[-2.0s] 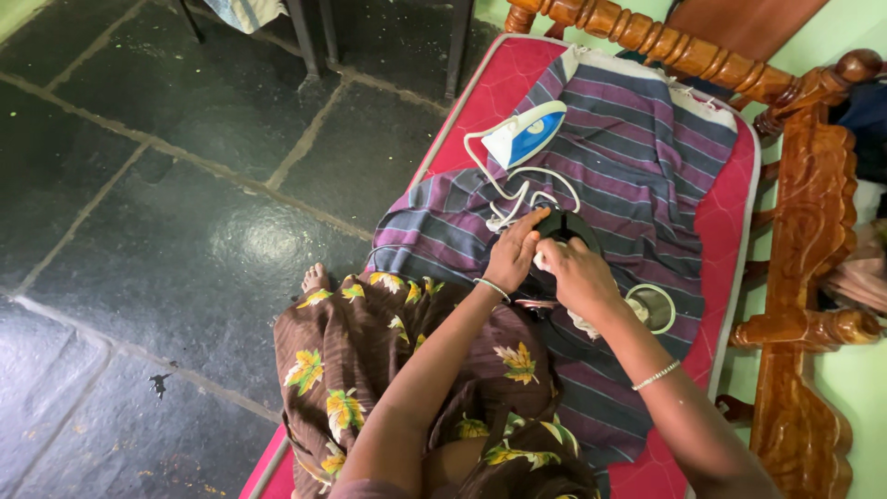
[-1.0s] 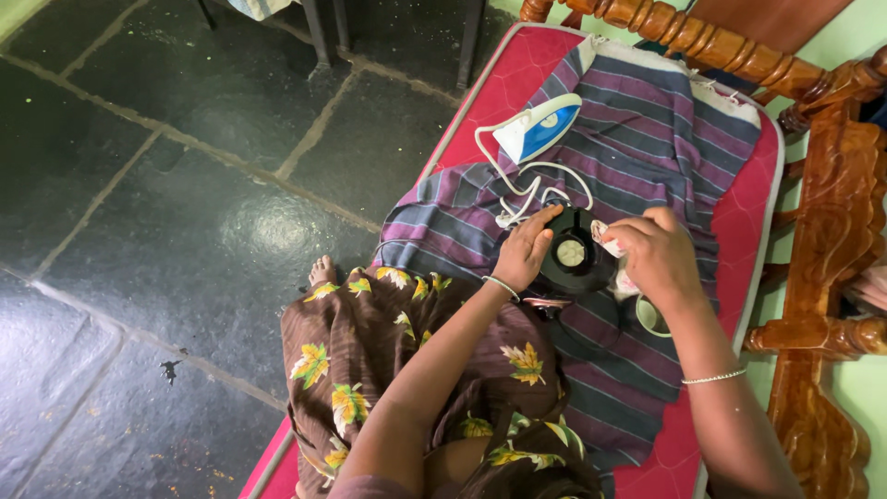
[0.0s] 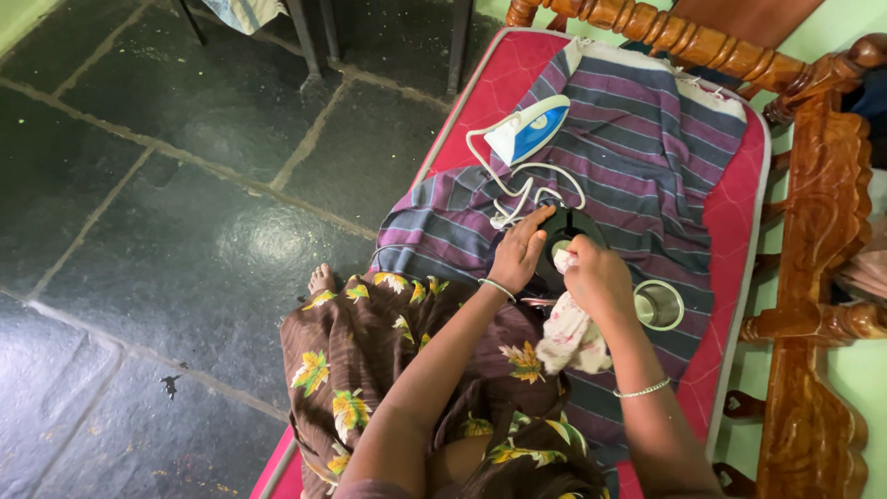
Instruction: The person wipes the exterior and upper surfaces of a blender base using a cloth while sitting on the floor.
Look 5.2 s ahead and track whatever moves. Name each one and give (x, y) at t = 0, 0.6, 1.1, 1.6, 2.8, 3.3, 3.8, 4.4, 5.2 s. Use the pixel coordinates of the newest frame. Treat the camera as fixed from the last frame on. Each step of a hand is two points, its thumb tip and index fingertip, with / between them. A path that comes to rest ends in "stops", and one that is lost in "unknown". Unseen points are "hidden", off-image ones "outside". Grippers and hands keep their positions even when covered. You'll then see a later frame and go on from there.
black blender base: (564, 249) (561, 249) (571, 252) (575, 250) (595, 221) (599, 219) (599, 209) (592, 213) (585, 214)
white floral wiping cloth: (570, 330) (566, 298) (552, 299) (606, 320) (569, 290) (577, 279) (606, 273) (595, 274) (595, 284)
left hand: (542, 232)/(550, 209) (542, 230)/(550, 208) (545, 232)/(550, 209) (554, 238)/(546, 202) (588, 181)/(593, 158) (593, 178)/(604, 157) (591, 167)/(602, 147) stops
right hand: (578, 261)/(572, 251) (584, 239)/(578, 205) (563, 294)/(546, 272) (642, 285)/(646, 271) (579, 276)/(574, 260) (586, 256)/(596, 230) (564, 223)/(566, 199) (521, 234)/(525, 218) (535, 250)/(532, 234)

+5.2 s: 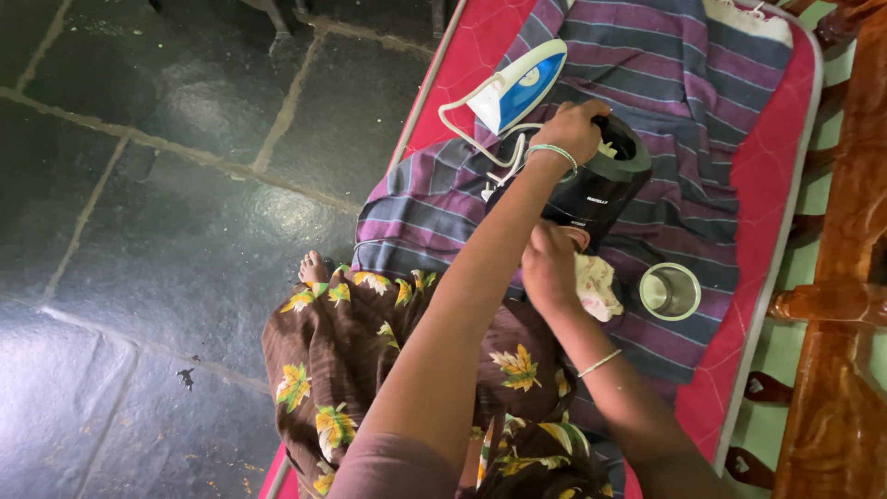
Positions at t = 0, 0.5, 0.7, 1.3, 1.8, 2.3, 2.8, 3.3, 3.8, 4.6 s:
white floral wiping cloth: (593, 284) (580, 299) (578, 298) (566, 289) (535, 292) (535, 286) (540, 300) (582, 292) (563, 290) (556, 294)
left hand: (592, 127)/(605, 107) (588, 131)/(602, 110) (588, 130)/(601, 108) (584, 118)/(593, 102) (580, 116)/(589, 97) (571, 115)/(580, 97) (575, 116)/(584, 98) stops
right hand: (523, 245)/(517, 228) (518, 279)/(508, 262) (517, 278)/(504, 260) (486, 251)/(488, 238) (534, 286)/(523, 268) (533, 234)/(530, 211) (547, 290)/(534, 267) (608, 269)/(614, 254) (582, 266)/(584, 254) (562, 269)/(567, 246)

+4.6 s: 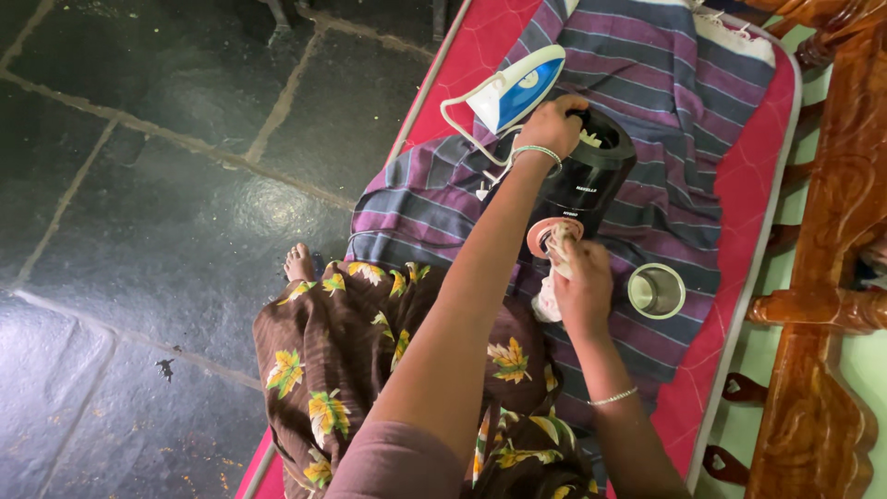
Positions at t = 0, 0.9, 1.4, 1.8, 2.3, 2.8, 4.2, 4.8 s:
white floral wiping cloth: (553, 284) (547, 299) (535, 282) (565, 294) (555, 289) (546, 295) (540, 290) (543, 281)
right hand: (558, 260)/(565, 237) (555, 305)/(558, 272) (536, 274)/(555, 240) (530, 290)/(540, 259) (570, 269)/(578, 246) (555, 281)/(559, 265) (552, 275)/(560, 257) (534, 271)/(545, 252)

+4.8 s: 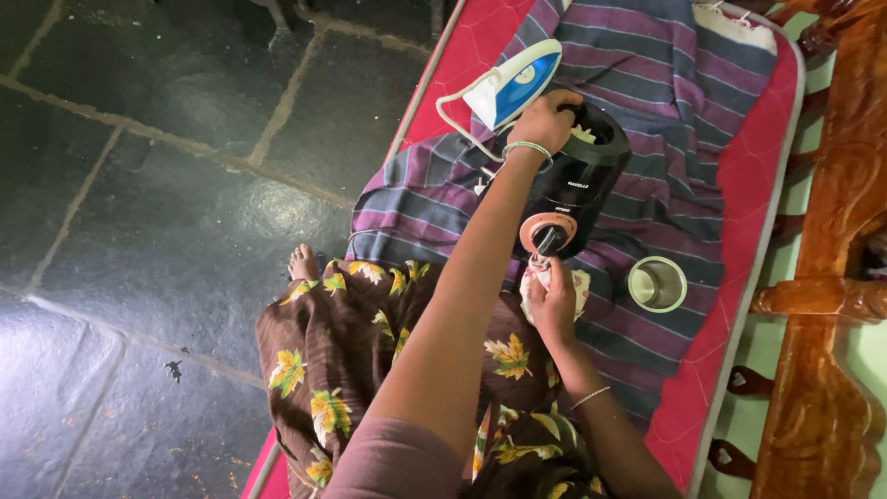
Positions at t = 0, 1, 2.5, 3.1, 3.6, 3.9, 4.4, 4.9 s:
white floral wiping cloth: (543, 284) (564, 292) (545, 286) (540, 296) (562, 278) (543, 277) (544, 279) (566, 273)
left hand: (568, 115)/(577, 97) (562, 107)/(569, 89) (556, 103)/(562, 90) (543, 102)/(549, 89) (547, 100)/(552, 88) (541, 94)/(548, 84) (542, 98)/(553, 86) (541, 99)/(551, 96)
right hand: (534, 274)/(545, 255) (498, 269)/(499, 258) (470, 266)/(468, 251) (558, 287)/(548, 257) (587, 263)/(599, 256) (555, 262)/(568, 260) (563, 258)/(575, 259) (607, 228)/(608, 224)

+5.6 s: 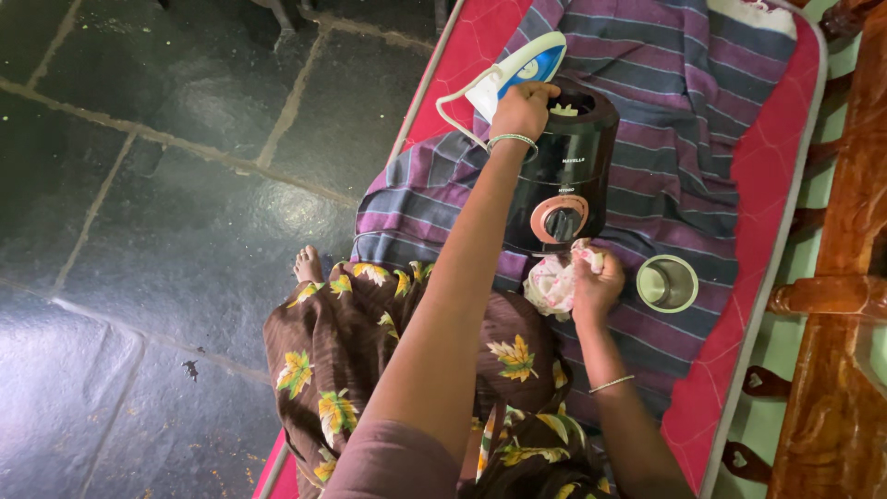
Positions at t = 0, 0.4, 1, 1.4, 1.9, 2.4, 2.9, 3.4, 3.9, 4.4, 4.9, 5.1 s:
white floral wiping cloth: (556, 281) (535, 277) (564, 280) (551, 285) (538, 279) (562, 277) (514, 245) (523, 278) (540, 279) (510, 262) (518, 274) (533, 277)
right hand: (576, 254)/(583, 253) (540, 264)/(542, 254) (509, 259)/(497, 251) (572, 263)/(577, 246) (545, 253)/(546, 237) (511, 253)/(513, 226) (515, 227)/(513, 193) (543, 277)/(541, 248) (566, 281)/(575, 243) (518, 262)/(518, 234) (538, 276)/(530, 242) (562, 282)/(556, 249)

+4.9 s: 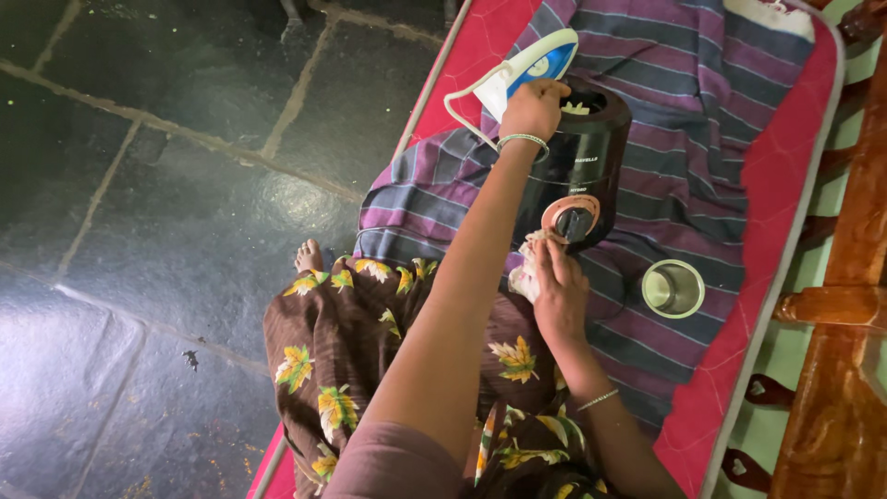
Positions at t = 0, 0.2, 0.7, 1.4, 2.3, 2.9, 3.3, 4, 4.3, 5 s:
black blender base: (577, 164) (577, 163) (575, 168) (576, 170) (583, 172) (576, 170) (576, 166) (579, 173) (579, 176) (581, 205)
white floral wiping cloth: (527, 272) (541, 276) (584, 261) (561, 277) (607, 252) (596, 240) (609, 245) (606, 252) (586, 266) (586, 268)
left hand: (552, 87)/(564, 89) (552, 87)/(564, 89) (553, 92)/(564, 91) (555, 93)/(568, 95) (554, 99)/(566, 99) (553, 100)/(565, 99) (551, 97)/(563, 95) (552, 106)/(566, 103) (558, 107)/(570, 104) (561, 171)/(563, 136)
right hand: (547, 274)/(540, 240) (570, 281)/(566, 248) (619, 234)/(624, 196) (586, 279)/(593, 242) (544, 216)/(540, 190) (618, 168)/(626, 148) (575, 175)/(578, 138) (576, 223)/(559, 196) (609, 207)/(611, 188) (608, 237)/(616, 222)

